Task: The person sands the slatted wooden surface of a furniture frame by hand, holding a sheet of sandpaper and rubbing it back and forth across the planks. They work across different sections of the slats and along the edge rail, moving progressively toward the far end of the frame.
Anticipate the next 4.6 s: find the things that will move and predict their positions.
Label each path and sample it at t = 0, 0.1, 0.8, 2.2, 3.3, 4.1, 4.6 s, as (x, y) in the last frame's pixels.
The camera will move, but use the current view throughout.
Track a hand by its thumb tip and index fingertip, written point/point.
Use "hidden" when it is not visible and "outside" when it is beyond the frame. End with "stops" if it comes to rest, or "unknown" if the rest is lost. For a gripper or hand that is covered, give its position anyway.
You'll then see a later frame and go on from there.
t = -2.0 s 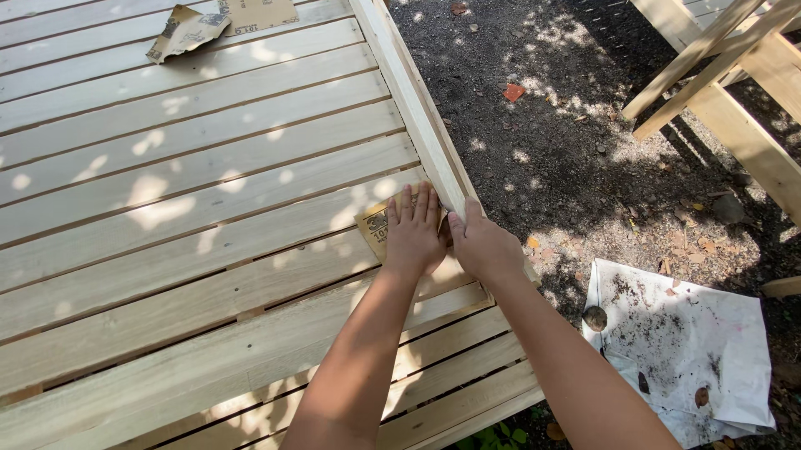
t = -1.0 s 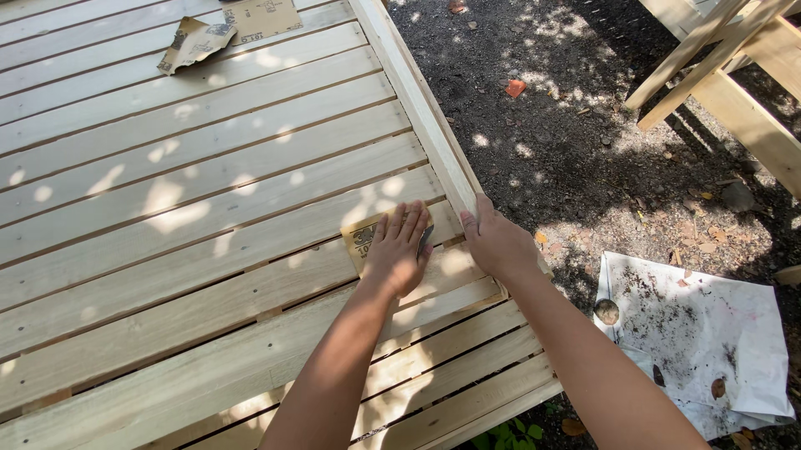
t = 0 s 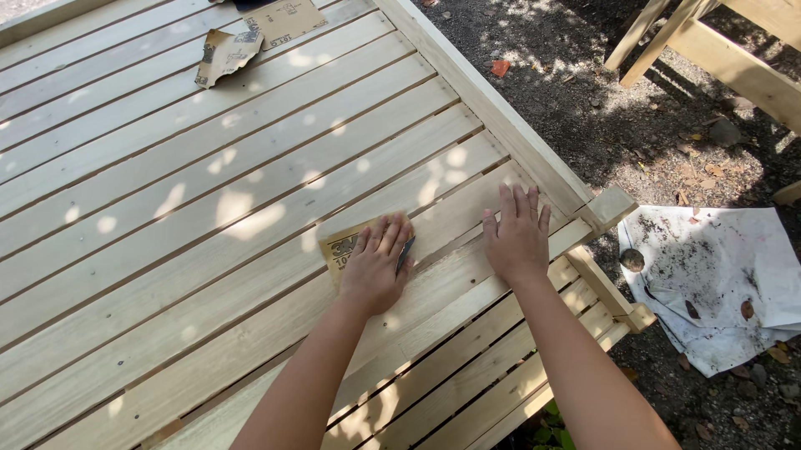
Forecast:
tan sandpaper sheet with folded dark corner: (359, 250) (407, 215) (442, 205) (425, 186) (352, 236) (380, 220) (425, 201)
left hand: (411, 259)/(405, 221) (455, 227)/(449, 192) (489, 222)/(492, 193) (473, 192)/(467, 165) (404, 238)/(392, 206) (425, 232)/(415, 199) (470, 218)/(462, 186)
right hand: (484, 216)/(500, 186) (491, 214)/(509, 185) (493, 217)/(510, 190) (481, 219)/(495, 195) (461, 227)/(475, 197) (466, 220)/(481, 192) (484, 211)/(502, 185)

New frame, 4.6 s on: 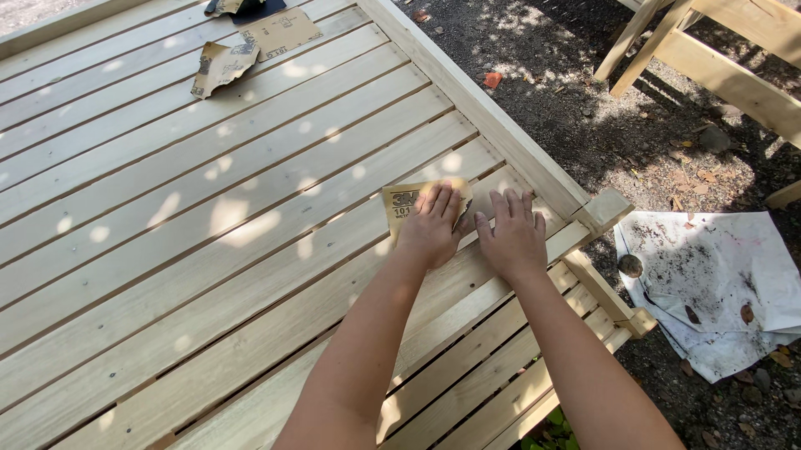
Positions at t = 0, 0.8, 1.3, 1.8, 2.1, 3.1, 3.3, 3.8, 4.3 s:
tan sandpaper sheet with folded dark corner: (419, 209) (467, 192) (364, 253) (448, 203) (354, 251) (366, 232) (401, 178) (380, 267) (411, 224)
left hand: (465, 225)/(456, 194) (505, 209)/(503, 180) (398, 274)/(401, 238) (483, 223)/(482, 192) (393, 272)/(397, 237) (404, 251)/(408, 221) (440, 187)/(443, 163) (419, 296)/(425, 259) (453, 242)/(455, 211)
right hand: (478, 218)/(495, 192) (502, 221)/(524, 198) (496, 217)/(519, 193) (497, 220)/(520, 193) (494, 222)/(516, 195) (479, 231)/(500, 203) (479, 231)/(499, 203) (480, 225)/(502, 197) (489, 217)/(510, 192)

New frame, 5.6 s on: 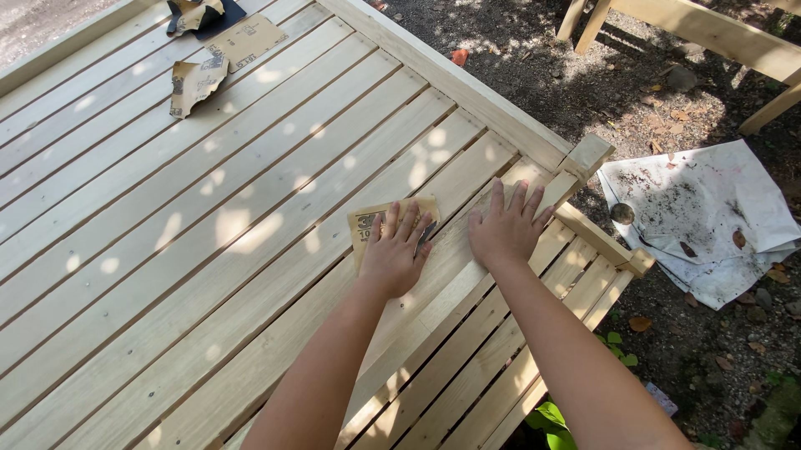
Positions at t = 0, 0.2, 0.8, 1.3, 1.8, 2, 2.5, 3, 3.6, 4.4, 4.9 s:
tan sandpaper sheet with folded dark corner: (388, 229) (376, 253) (372, 234) (366, 240) (354, 247) (411, 197) (405, 196) (391, 208) (410, 189) (437, 167) (340, 237)
left hand: (429, 243)/(427, 212) (416, 270)/(420, 239) (412, 247)/(403, 216) (403, 249)/(397, 219) (386, 255)/(387, 228) (445, 207)/(442, 185) (431, 212)/(429, 191) (415, 218)/(415, 207) (434, 194)/(428, 186) (484, 180)/(474, 151) (369, 261)/(369, 229)
right hand: (475, 212)/(502, 181) (476, 212)/(499, 180) (473, 215)/(494, 185) (472, 214)/(493, 185) (468, 219)/(490, 190) (469, 224)/(488, 192) (494, 198)/(517, 163) (493, 196)/(515, 157) stops

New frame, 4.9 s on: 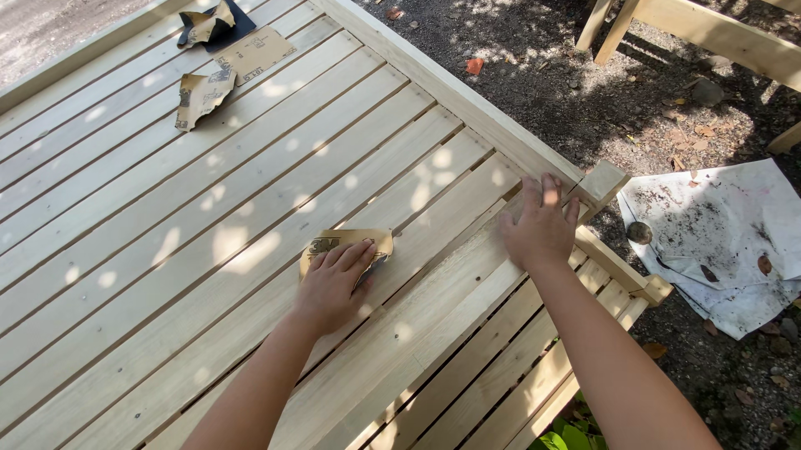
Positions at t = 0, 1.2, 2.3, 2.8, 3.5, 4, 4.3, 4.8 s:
tan sandpaper sheet with folded dark corner: (342, 255) (339, 258) (358, 277) (462, 185) (404, 239) (432, 219) (454, 195) (441, 188)
left hand: (371, 281)/(372, 246) (366, 277)/(368, 252) (403, 305)/(408, 265) (513, 204)/(513, 166) (463, 263)/(449, 221) (482, 237)/(473, 197) (505, 204)/(494, 166) (492, 197)/(478, 161)

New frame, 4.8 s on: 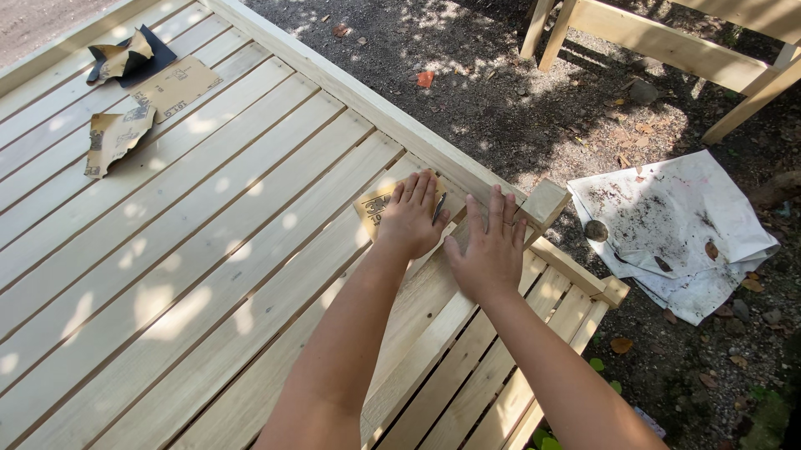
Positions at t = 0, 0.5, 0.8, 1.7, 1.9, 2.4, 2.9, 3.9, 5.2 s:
tan sandpaper sheet with folded dark corner: (393, 209) (386, 216) (393, 210) (383, 219) (395, 208) (388, 216) (281, 321) (331, 292) (330, 312)
left hand: (444, 214)/(427, 178) (439, 224)/(429, 188) (442, 219)/(431, 185) (434, 225)/(428, 194) (441, 220)/(433, 187) (438, 218)/(431, 185) (334, 329)/(328, 285) (384, 308)/(388, 271) (376, 336)/(383, 294)
right hand: (448, 239)/(472, 196) (447, 243)/(471, 198) (447, 242)/(471, 197) (447, 244)/(470, 199) (448, 243)/(472, 198) (451, 238)/(475, 194) (454, 224)/(480, 183) (461, 220)/(487, 185) (470, 224)/(510, 193)

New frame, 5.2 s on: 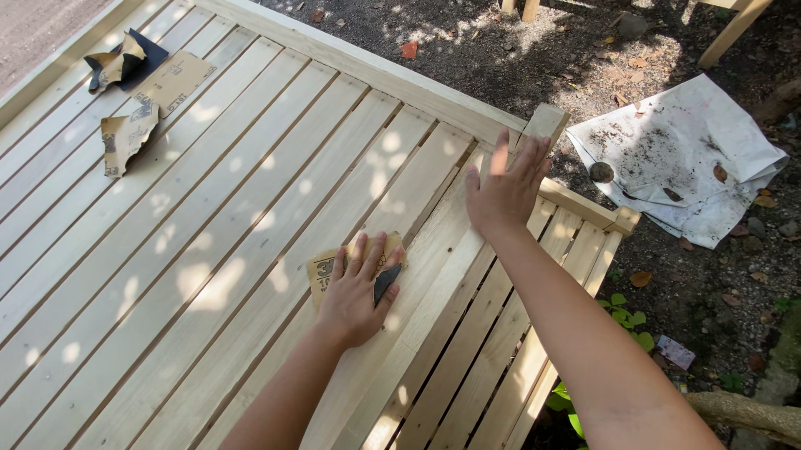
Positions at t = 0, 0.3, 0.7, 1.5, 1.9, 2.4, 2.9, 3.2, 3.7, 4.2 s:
tan sandpaper sheet with folded dark corner: (350, 269) (419, 173) (376, 233) (387, 218) (380, 212) (368, 221) (403, 180) (402, 204) (407, 194) (359, 261)
left hand: (398, 285)/(399, 246) (465, 181)/(457, 144) (422, 246)/(416, 207) (433, 230)/(434, 198) (428, 222)/(425, 186) (419, 233)/(412, 196) (456, 182)/(448, 151) (452, 212)/(452, 179) (453, 199)/(455, 167) (402, 275)/(409, 239)
right hand: (472, 166)/(508, 129) (464, 174)/(502, 134) (475, 164)/(511, 126) (481, 155)/(519, 113) (474, 150)/(518, 115) (483, 155)/(521, 110) (481, 153)/(519, 118) (483, 147)/(519, 110) stops

